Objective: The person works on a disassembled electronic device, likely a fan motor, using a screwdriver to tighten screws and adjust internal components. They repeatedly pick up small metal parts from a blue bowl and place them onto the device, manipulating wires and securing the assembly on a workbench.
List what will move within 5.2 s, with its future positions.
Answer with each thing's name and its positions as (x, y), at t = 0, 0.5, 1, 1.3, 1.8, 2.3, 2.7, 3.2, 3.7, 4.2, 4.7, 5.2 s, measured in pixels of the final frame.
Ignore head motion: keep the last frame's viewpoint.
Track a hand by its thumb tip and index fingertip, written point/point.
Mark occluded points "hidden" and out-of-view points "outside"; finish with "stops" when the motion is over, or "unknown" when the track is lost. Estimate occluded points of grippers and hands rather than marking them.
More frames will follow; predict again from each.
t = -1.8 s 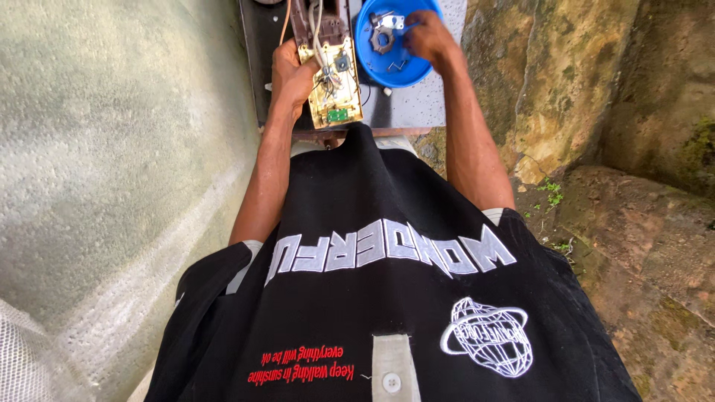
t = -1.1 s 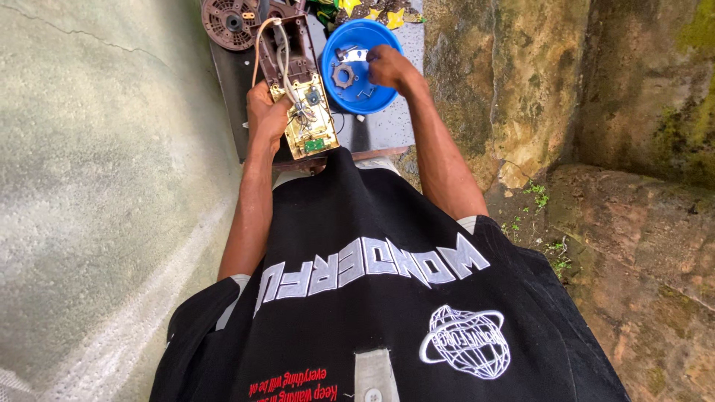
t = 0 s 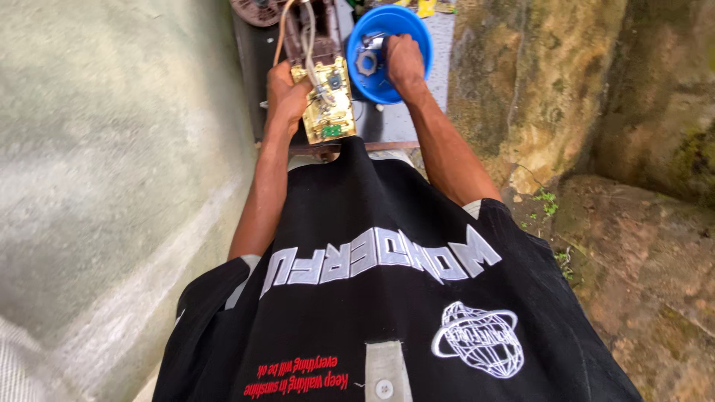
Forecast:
left hand: (318, 74)/(317, 65) (317, 76)/(317, 68) (315, 76)/(315, 68) (316, 76)/(316, 68) (316, 77)/(315, 68) (312, 77)/(310, 69) (307, 82)/(308, 72) (313, 72)/(311, 65) (312, 74)/(312, 64) (305, 78)/(307, 68) stops
right hand: (391, 45)/(389, 49) (389, 51)/(385, 46) (394, 48)/(389, 46) (402, 55)/(403, 55) (391, 47)/(392, 41) (378, 52)/(374, 46) (385, 59)/(379, 45) (384, 55)/(384, 48) (395, 54)/(388, 46) (420, 44)/(417, 32) (397, 65)/(391, 55) (375, 80)/(377, 63)

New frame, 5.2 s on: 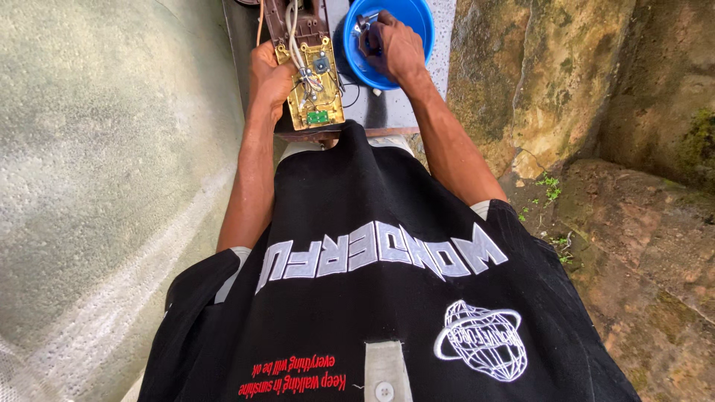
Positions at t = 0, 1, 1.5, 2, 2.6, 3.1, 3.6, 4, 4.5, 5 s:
dark notched plastic ring nut: (369, 42) (388, 26) stops
left hand: (301, 61)/(303, 49) (302, 62)/(303, 49) (306, 54)/(303, 44) (303, 53)/(305, 40) (305, 48)/(306, 39) (307, 48)/(309, 37) (304, 49)/(306, 38) (304, 47)/(298, 26) (307, 47)/(304, 40) (301, 49)/(302, 38)
right hand: (374, 62)/(376, 43) (401, 32)/(398, 13) (362, 64)/(366, 51) (367, 52)/(364, 52) (372, 38)/(369, 34) (369, 65)/(377, 56) (368, 43)/(364, 39) (374, 38)/(369, 37) (373, 38)/(370, 41) (378, 44)/(374, 44)

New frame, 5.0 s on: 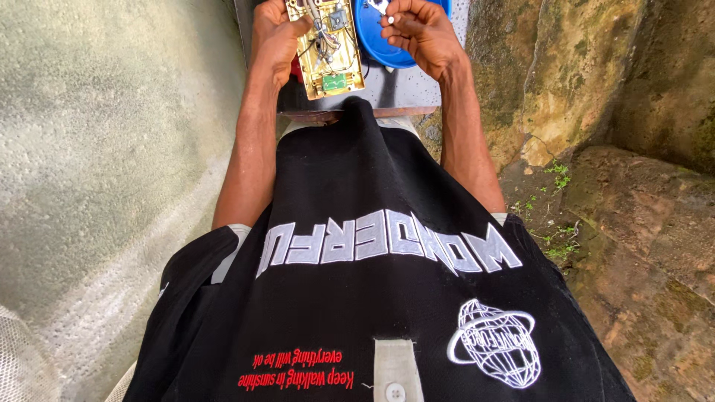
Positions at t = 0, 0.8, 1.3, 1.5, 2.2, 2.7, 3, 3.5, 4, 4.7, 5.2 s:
small silver screw: (391, 20) (409, 6) (400, 9) (395, 5) hidden hidden hidden hidden hidden hidden hidden
left hand: (312, 18)/(314, 5) (312, 21)/(315, 10) (316, 21)/(318, 8) (316, 21)/(318, 9) (318, 20)/(320, 10) (317, 22)/(319, 12) stops
right hand: (395, 14)/(391, 14) outside/(412, 2) outside (401, 0)/outside (403, 2)/(396, 0) (389, 2)/(386, 6) outside (412, 11)/(411, 7) (394, 33)/(392, 27) (384, 36)/(395, 28) (391, 8)/(379, 13)

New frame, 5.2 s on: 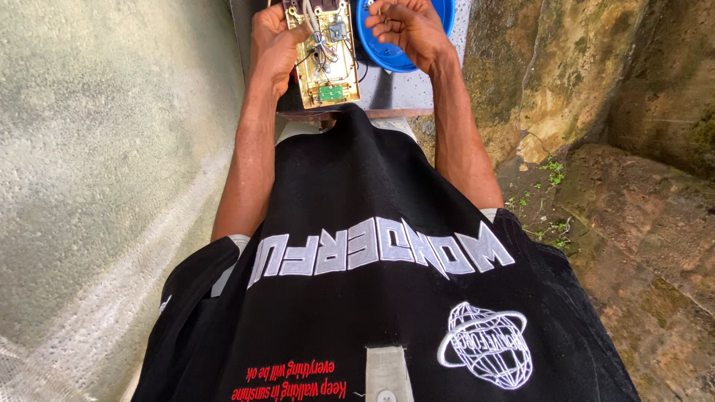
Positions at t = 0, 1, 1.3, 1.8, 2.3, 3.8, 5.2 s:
right hand: (387, 5)/(375, 10) (387, 9)/(378, 7) (395, 5)/(386, 4) (369, 20)/(374, 7) (395, 2)/(389, 3) (398, 6)/(404, 11) (411, 4)/(407, 15)

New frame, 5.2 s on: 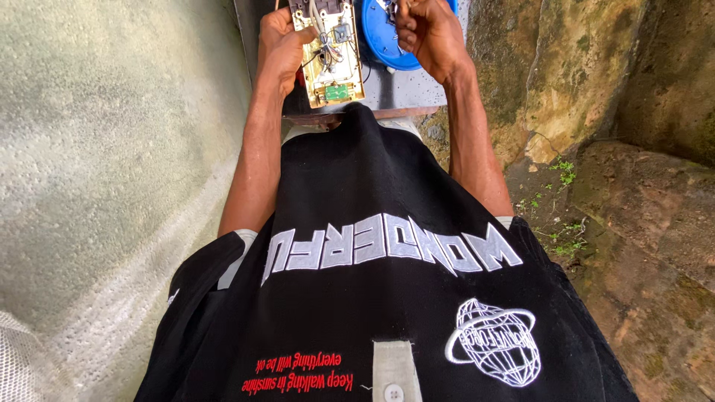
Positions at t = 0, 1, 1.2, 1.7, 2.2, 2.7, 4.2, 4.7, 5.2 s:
right hand: (413, 7)/(409, 18) (421, 1)/(410, 11) (428, 8)/(423, 17) (398, 24)/(409, 24) (404, 19)/(413, 11) (414, 29)/(419, 22) unknown

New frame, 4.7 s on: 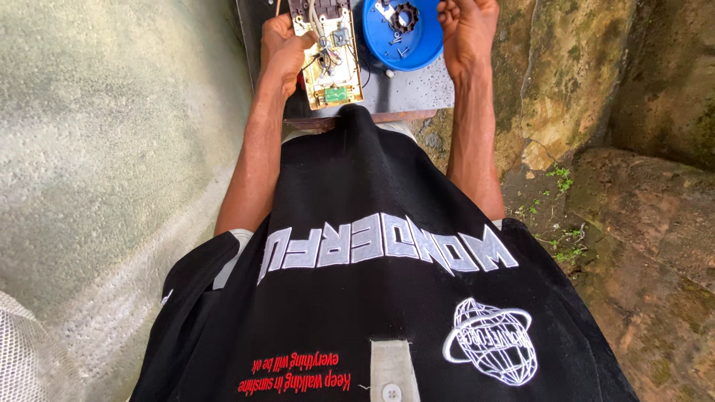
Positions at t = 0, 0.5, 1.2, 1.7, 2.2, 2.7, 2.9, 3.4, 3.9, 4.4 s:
brown fan housing with gold control panel: (325, 42) (325, 40) (325, 37) (324, 38) (324, 35) (322, 35) (323, 35) (321, 31) (316, 29) (309, 28)
small silver screw: hidden (381, 10) (343, 5) (343, 8) (349, 7) hidden hidden hidden hidden hidden
left hand: (317, 31)/(318, 23) (315, 29)/(316, 20) (316, 33)/(315, 24) (315, 32)/(315, 21) (315, 31)/(317, 23) (313, 30)/(314, 21) (313, 29)/(313, 21) (313, 26)/(314, 19) (308, 31)/(309, 17) (298, 31)/(303, 15)
right hand: outside (385, 11)/(384, 8) (353, 11)/(350, 10) (346, 10)/(355, 11) (356, 6)/(359, 9) outside/(391, 3) (405, 1)/(390, 4) (387, 9)/(384, 14) outside (348, 3)/outside

